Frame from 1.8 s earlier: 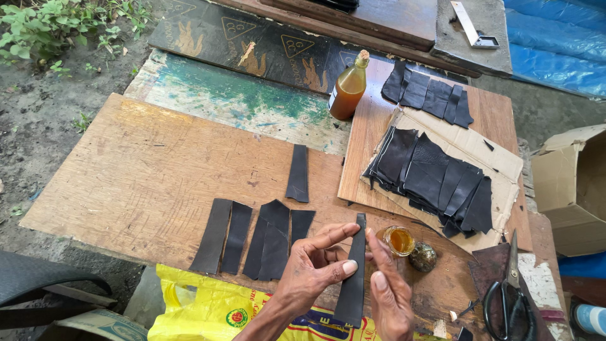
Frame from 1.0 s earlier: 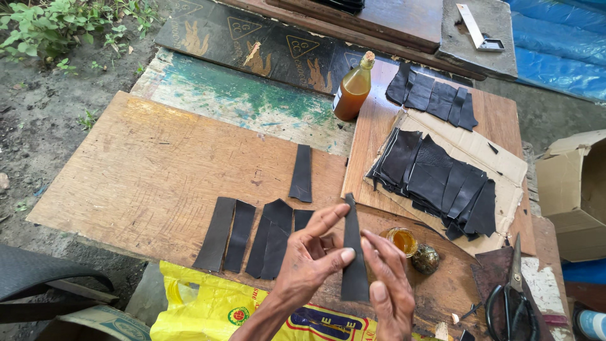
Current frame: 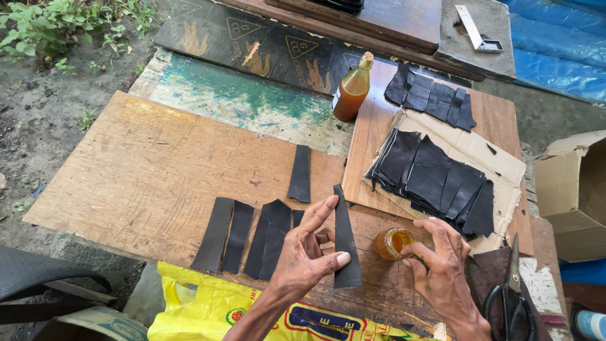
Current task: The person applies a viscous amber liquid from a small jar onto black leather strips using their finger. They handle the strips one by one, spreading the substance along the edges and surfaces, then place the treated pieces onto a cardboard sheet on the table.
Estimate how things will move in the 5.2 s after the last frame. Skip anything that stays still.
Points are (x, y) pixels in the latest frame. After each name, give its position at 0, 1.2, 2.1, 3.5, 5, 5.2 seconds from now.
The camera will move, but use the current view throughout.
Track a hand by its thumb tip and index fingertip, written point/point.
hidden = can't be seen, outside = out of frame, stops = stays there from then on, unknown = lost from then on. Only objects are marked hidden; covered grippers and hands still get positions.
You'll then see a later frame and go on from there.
narrow tapered black leather strip: (345, 240) (342, 233) (358, 262) (346, 237) (318, 267) (328, 269)
left hand: (349, 260)/(338, 198) (350, 255)/(329, 190) (359, 288)/(355, 213) (355, 264)/(335, 194) (327, 289)/(318, 231) (326, 294)/(327, 232)
right hand: (408, 264)/(407, 253) (371, 305)/(367, 272) (383, 286)/(372, 244) (398, 293)/(365, 252) (353, 235)/(368, 179) (341, 242)/(360, 181)

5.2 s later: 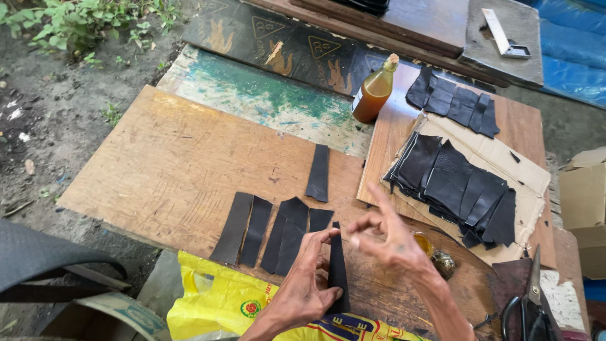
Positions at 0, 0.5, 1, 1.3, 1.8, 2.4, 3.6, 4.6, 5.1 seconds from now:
narrow tapered black leather strip: (338, 269) (332, 251) (331, 247) (328, 247) (325, 249) (327, 251) (334, 242) stops
tapered black leather strip: (318, 174) (318, 174) (318, 174) (318, 174) (318, 174) (318, 174) (318, 174) (321, 173) (329, 159)
left hand: (335, 294)/(337, 232) (321, 267)/(303, 224) (318, 260)/(302, 227) (315, 263)/(298, 228) (298, 265)/(280, 226) (301, 255)/(298, 224) (318, 211)/(320, 201) (323, 180)/(312, 168) (320, 174)/(317, 154)
right hand: (351, 243)/(372, 183) (337, 239)/(376, 193) (342, 251)/(358, 209) (340, 252)/(356, 210) (323, 265)/(348, 213) (319, 287)/(334, 219) (327, 263)/(345, 204) (340, 253)/(346, 212) (430, 266)/(406, 242)

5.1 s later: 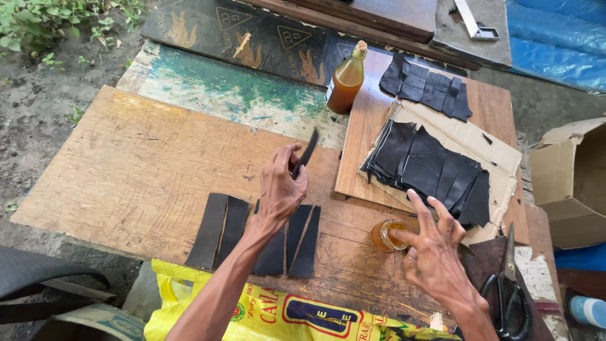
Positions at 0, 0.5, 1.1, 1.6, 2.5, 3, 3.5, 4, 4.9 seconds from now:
tapered black leather strip: (305, 156) (316, 229) (330, 252) (358, 272) (355, 267) (348, 251) (336, 235) (331, 230) (331, 226)
left hand: (302, 170)/(298, 150) (318, 221)/(291, 181) (330, 245)/(332, 215) (358, 282)/(357, 224) (357, 277)/(356, 219) (352, 266)/(344, 203) (348, 260)/(330, 186) (344, 253)/(320, 186) (341, 247)/(318, 184)
right hand: (415, 258)/(390, 235) (420, 262)/(401, 251) (422, 260)/(398, 249) (382, 258)/(383, 219) (380, 263)/(376, 223) (380, 286)/(367, 243) (372, 299)/(362, 260) (368, 304)/(361, 272) (386, 304)/(364, 265)

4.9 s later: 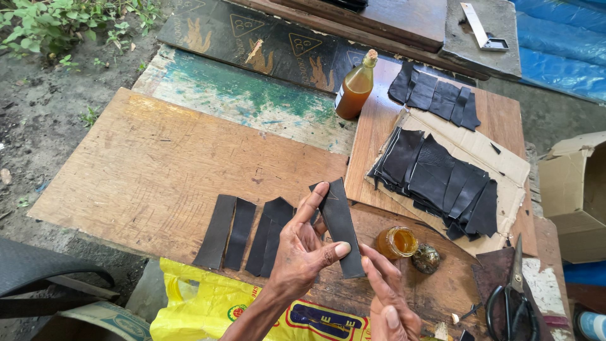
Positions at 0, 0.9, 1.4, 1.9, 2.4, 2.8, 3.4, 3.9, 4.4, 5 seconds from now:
tapered black leather strip: (340, 225) (339, 225) (341, 226) (356, 260) (352, 258) (358, 266) (358, 265) (360, 266) (353, 252) (351, 244)
left hand: (348, 248)/(326, 185) (346, 246)/(325, 184) (348, 249)/(327, 185) (354, 287)/(351, 210) (351, 285)/(349, 210) (357, 294)/(358, 214) (357, 292)/(358, 215) (362, 294)/(360, 214) (355, 275)/(348, 204) (358, 272)/(341, 196)
right hand: (392, 305)/(370, 267) (396, 307)/(368, 267) (395, 301)/(367, 258) (390, 268)/(376, 218) (387, 272)/(369, 231) (390, 257)/(380, 216) (395, 257)/(383, 220) (389, 250)/(383, 215) (374, 277)/(371, 240) (414, 269)/(374, 232)

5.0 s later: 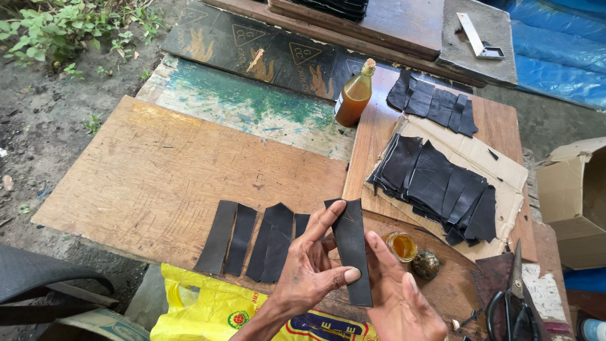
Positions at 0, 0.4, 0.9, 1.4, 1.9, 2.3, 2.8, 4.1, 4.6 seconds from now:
tapered black leather strip: (351, 249) (352, 249) (344, 236) (321, 215) (349, 256) (338, 258) (338, 258) (334, 259) (334, 259)
left hand: (359, 277)/(342, 202) (360, 276)/(343, 202) (354, 261)/(332, 193) (338, 235)/(300, 181) (349, 327)/(338, 283) (360, 321)/(333, 286) (359, 316)/(333, 284) (405, 165)/(409, 132) (403, 166)/(416, 137)
right hand: (414, 274)/(374, 237) (410, 272)/(367, 238) (405, 285)/(363, 251) (373, 292)/(381, 252) (371, 227)/(386, 180) (352, 226)/(343, 193) (344, 229)/(337, 201) (419, 183)/(440, 149) (414, 183)/(444, 151)

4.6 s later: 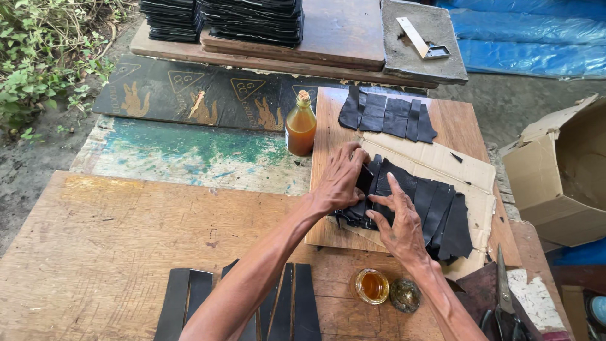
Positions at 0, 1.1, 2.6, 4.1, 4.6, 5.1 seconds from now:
wide black leather piece: (363, 187) (326, 262) (304, 320) (285, 340) outside outside
left hand: (357, 193)/(363, 161) (331, 238)/(326, 227) (299, 321)/(310, 286) outside/(281, 295) outside/(274, 298) outside/(272, 296)
right hand: (369, 213)/(391, 175) (340, 251)/(370, 197) (390, 312)/(362, 290) (371, 306)/(355, 299) (302, 339)/(297, 287) outside/(298, 296)

